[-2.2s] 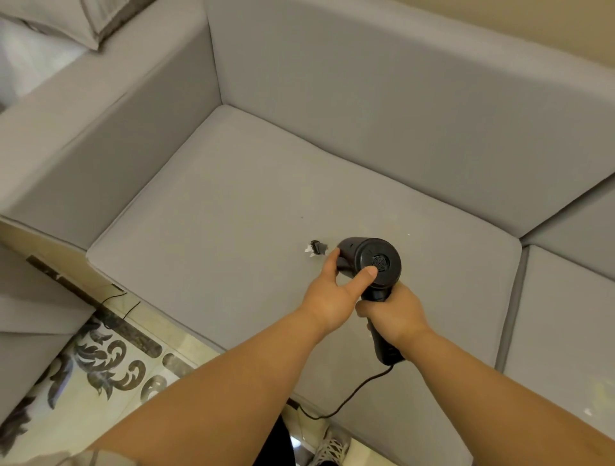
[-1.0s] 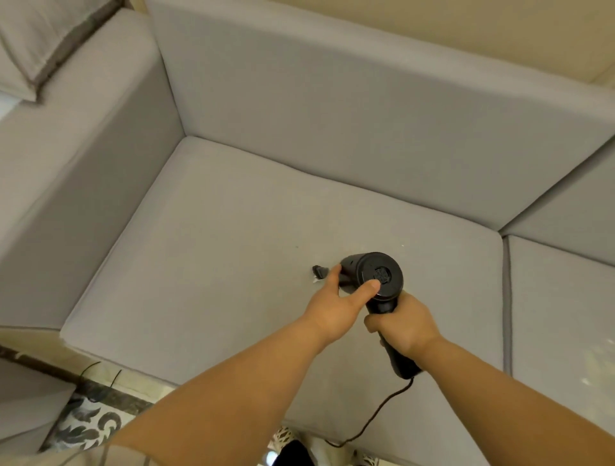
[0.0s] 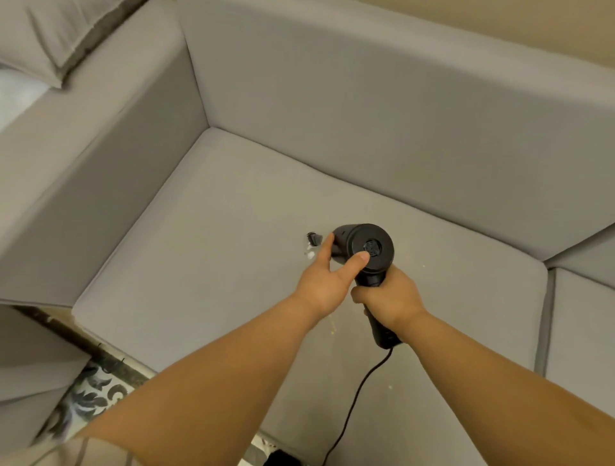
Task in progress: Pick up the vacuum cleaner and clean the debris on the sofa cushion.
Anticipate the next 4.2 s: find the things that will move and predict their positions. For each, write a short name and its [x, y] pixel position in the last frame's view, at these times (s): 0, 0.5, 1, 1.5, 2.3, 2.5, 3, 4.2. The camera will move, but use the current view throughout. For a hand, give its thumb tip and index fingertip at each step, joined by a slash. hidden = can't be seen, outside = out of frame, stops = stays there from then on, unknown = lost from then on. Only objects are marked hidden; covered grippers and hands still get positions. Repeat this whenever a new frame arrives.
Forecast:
black handheld vacuum cleaner: [364, 253] [366, 256] [365, 278] [389, 327] [408, 435] [409, 438] [407, 417] [447, 423]
small white paper scrap: [310, 250] [306, 262] [306, 274] [325, 324] [336, 418] [338, 420] [340, 400] [366, 399]
left hand: [369, 253]/[334, 231] [368, 255]/[334, 238] [369, 279]/[332, 258] [396, 334]/[352, 304] [416, 460]/[364, 395] [417, 461]/[367, 396] [416, 436]/[366, 381] [459, 441]/[402, 380]
right hand: [352, 296]/[358, 278] [360, 302]/[363, 289] [358, 323]/[361, 305] [383, 375]/[384, 356] outside/[403, 462] outside/[402, 463] outside/[406, 443] outside/[438, 457]

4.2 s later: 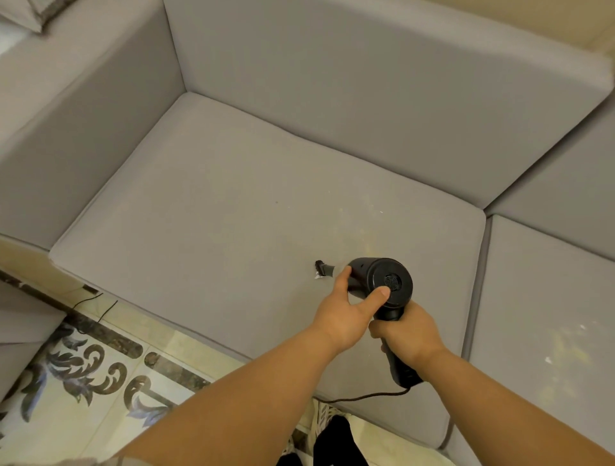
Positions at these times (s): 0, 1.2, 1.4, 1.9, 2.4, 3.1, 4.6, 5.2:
black handheld vacuum cleaner: [381, 286] [387, 303] [388, 294] [382, 283] [403, 247] [405, 275] [399, 217] [421, 297]
small white paper scrap: [318, 276] [326, 290] [327, 278] [322, 273] [346, 235] [342, 261] [345, 209] [360, 276]
left hand: [386, 287]/[348, 263] [392, 308]/[353, 279] [391, 299]/[352, 270] [386, 284]/[349, 259] [406, 247]/[372, 228] [410, 277]/[373, 252] [404, 210]/[371, 200] [429, 298]/[390, 270]
right hand: [371, 331]/[376, 319] [376, 348]/[382, 334] [374, 339]/[380, 326] [371, 327]/[376, 313] [387, 287]/[390, 275] [389, 321]/[392, 309] [389, 256]/[388, 245] [402, 342]/[406, 330]

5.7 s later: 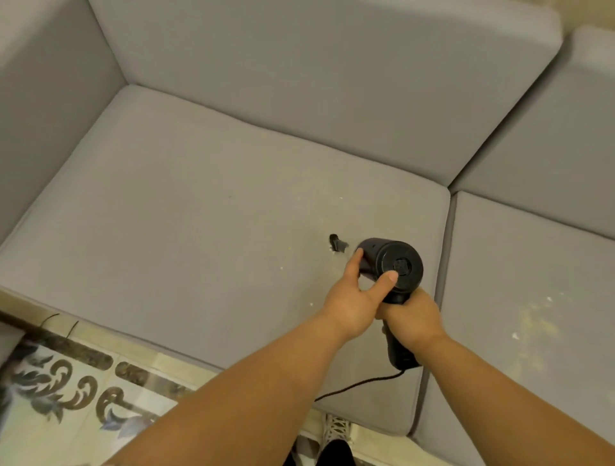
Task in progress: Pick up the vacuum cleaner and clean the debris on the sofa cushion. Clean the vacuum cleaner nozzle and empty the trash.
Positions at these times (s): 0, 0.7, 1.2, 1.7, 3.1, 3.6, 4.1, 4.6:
black handheld vacuum cleaner: [392, 269] [396, 257] [388, 289] [412, 312] [342, 294] [384, 282] [415, 269] [414, 286]
small white paper scrap: [332, 251] [336, 246] [323, 277] [353, 296] [247, 276] [250, 263] [253, 251] [246, 223]
left hand: [395, 270]/[360, 244] [398, 260]/[361, 236] [392, 291]/[353, 263] [424, 317]/[378, 283] [291, 278]/[286, 266] [306, 290]/[297, 276] [318, 238]/[326, 244] [334, 233]/[332, 246]
right hand: [374, 310]/[377, 296] [379, 302]/[382, 287] [376, 338]/[375, 324] [392, 360]/[397, 343] [325, 366]/[332, 348] [374, 346]/[375, 326] [440, 343]/[414, 319] [417, 276]/[457, 207]

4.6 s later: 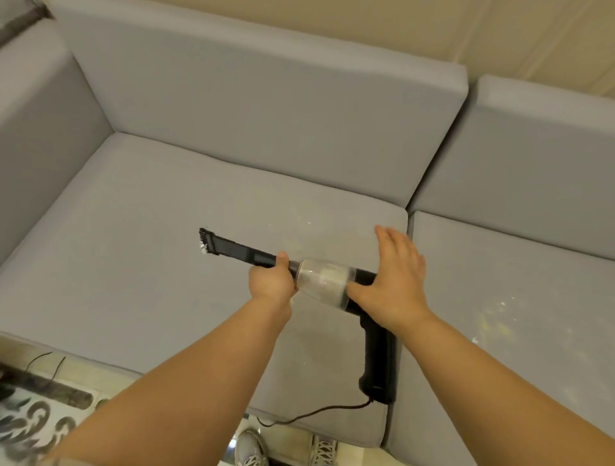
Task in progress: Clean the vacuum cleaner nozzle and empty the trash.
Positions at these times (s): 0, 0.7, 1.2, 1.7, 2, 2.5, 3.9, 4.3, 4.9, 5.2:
black handheld vacuum cleaner: [351, 293] [350, 338] [345, 334] [348, 332] [346, 338] [352, 338] hidden hidden hidden hidden
small white paper scrap: [204, 247] [218, 238] [219, 238] [220, 249] [213, 250] hidden hidden hidden hidden hidden
left hand: [284, 252]/[285, 264] [223, 243]/[232, 259] [215, 239]/[219, 238] [216, 256]/[217, 253] [214, 253]/[215, 249] [174, 289]/[174, 288] unknown
right hand: [348, 283]/[377, 224] [282, 298]/[283, 290] [281, 296]/[282, 291] [289, 294]/[289, 289] [282, 305]/[282, 297] [279, 307]/[279, 297] unknown

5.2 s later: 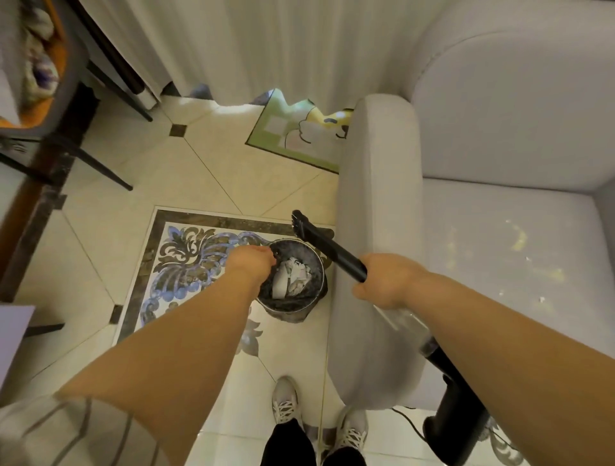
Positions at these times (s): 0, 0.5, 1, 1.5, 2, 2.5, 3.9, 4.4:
black handheld vacuum cleaner: [425, 344] [425, 351] [423, 358] [412, 356] [410, 358] [407, 364] [414, 359] [415, 362]
left hand: [268, 252]/[276, 253] [292, 241]/[293, 226] [270, 242]/[272, 240] [288, 243]/[287, 237] [268, 252]/[266, 228] [271, 242]/[269, 243] [284, 249]/[284, 251] [265, 248]/[271, 242]
right hand: [353, 290]/[360, 281] [349, 296]/[354, 285] [347, 299]/[355, 291] [338, 298]/[345, 289] [340, 299]/[346, 290] [336, 304]/[344, 296] [342, 303]/[348, 294] [344, 304]/[352, 295]

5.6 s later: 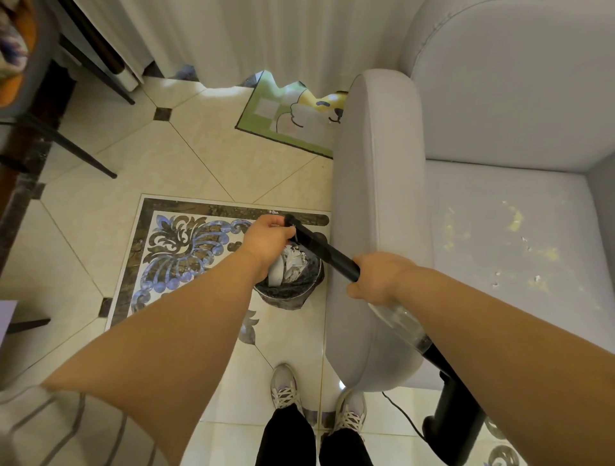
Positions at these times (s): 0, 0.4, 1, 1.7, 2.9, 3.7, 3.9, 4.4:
black handheld vacuum cleaner: [421, 343] [424, 347] [424, 359] [338, 351] [309, 234] [308, 256] [316, 276] [308, 346]
tiny white paper scrap: [274, 211] [274, 211] [274, 211] hidden hidden [278, 226] hidden hidden
left hand: [292, 231]/[293, 225] [281, 242]/[280, 243] [262, 250]/[265, 255] [210, 234]/[225, 234] [276, 219]/[276, 209] [267, 222]/[273, 223] [270, 239]/[271, 243] [257, 248]/[267, 243]
right hand: [346, 288]/[351, 278] [351, 294]/[355, 283] [351, 301]/[358, 292] [293, 278]/[300, 279] [289, 208]/[295, 208] [285, 213]/[296, 215] [292, 228]/[304, 230] [291, 266]/[299, 263]

